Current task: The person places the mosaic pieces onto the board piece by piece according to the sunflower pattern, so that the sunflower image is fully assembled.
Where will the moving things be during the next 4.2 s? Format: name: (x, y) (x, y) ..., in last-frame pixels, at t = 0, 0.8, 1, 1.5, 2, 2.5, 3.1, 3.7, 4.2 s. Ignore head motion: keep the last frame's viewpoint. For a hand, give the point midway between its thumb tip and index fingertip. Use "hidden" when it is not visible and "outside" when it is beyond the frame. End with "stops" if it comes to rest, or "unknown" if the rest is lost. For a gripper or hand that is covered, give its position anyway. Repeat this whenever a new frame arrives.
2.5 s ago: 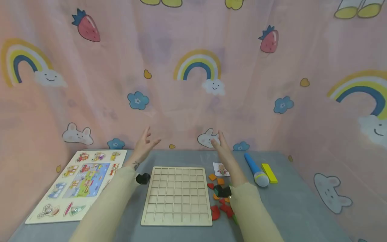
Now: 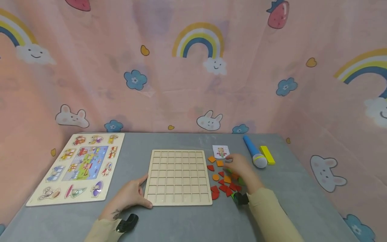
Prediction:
orange square tile: (220, 163) (206, 155) (188, 157) (178, 160) stops
red triangle tile: hidden hidden (234, 168) (234, 168) (234, 168) (228, 161) (221, 154) (171, 159) (171, 159)
right hand: (230, 162) (212, 156) (194, 157) (183, 158) (193, 150) (240, 165) (227, 157) (177, 158) (177, 159)

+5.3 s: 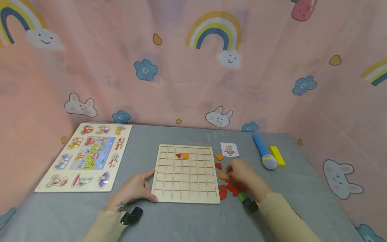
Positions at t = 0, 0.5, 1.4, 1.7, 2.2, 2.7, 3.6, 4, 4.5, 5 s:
red triangle tile: (229, 173) (202, 157) (192, 157) stops
orange round tile: (223, 175) (223, 175) (223, 175) (223, 175) (222, 175) (188, 163) stops
right hand: (233, 174) (208, 156) (205, 150) (223, 163) (224, 173) (194, 161) unknown

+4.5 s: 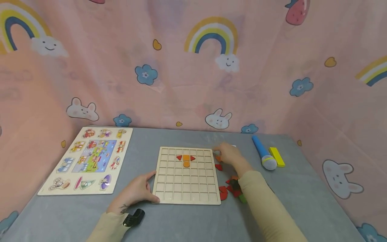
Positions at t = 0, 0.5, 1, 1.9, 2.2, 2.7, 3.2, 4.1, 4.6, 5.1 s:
orange square tile: (218, 158) (218, 159) (179, 162) stops
orange square tile: (244, 175) (244, 175) (244, 175) (244, 175) (244, 175) (242, 174) (197, 163) (194, 164) stops
orange square tile: (235, 179) (235, 179) (235, 179) (235, 179) (235, 179) (235, 179) (235, 179) (235, 179) (235, 180) (196, 169)
right hand: (220, 152) (221, 158) (185, 159) (205, 153) (241, 165) (246, 174) (205, 161) (225, 156) (240, 181) (204, 166)

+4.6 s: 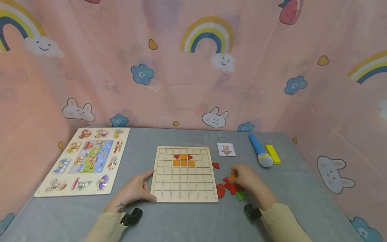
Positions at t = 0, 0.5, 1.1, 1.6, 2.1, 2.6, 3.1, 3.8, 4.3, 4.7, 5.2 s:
orange square tile: (232, 177) (194, 167) (183, 170) stops
red triangle tile: (243, 187) (243, 187) (243, 187) (243, 186) (243, 185) (243, 183) (199, 168) (191, 170) stops
right hand: (237, 178) (201, 165) (189, 168) (204, 159) (246, 183) (246, 184) (206, 167) (197, 168) (218, 157) (229, 173) (233, 180)

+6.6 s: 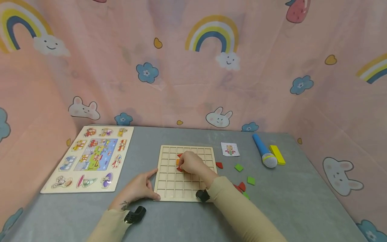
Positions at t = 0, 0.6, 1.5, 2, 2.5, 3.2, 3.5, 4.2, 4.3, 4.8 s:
green square tile: (251, 180) (251, 180) (251, 180) (247, 182) (189, 176) stops
green square tile: (239, 167) (239, 167) (239, 167) (239, 167) (239, 167) (239, 167) (225, 171) (191, 179) (189, 183) (187, 184)
right hand: (185, 168) (191, 158) (255, 181) (250, 181) (197, 173) (219, 160) (243, 167) (198, 176) (196, 180) (198, 175)

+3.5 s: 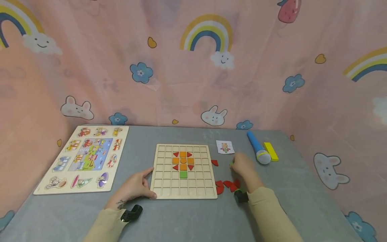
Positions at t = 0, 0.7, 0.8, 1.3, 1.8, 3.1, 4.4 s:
green square tile: (221, 168) (187, 177) (185, 180) stops
green square tile: (240, 192) (240, 192) (240, 192) (240, 192) hidden (184, 191) (184, 191)
right hand: (237, 164) (194, 174) (192, 178) (194, 173) (240, 187) (190, 188) (223, 166)

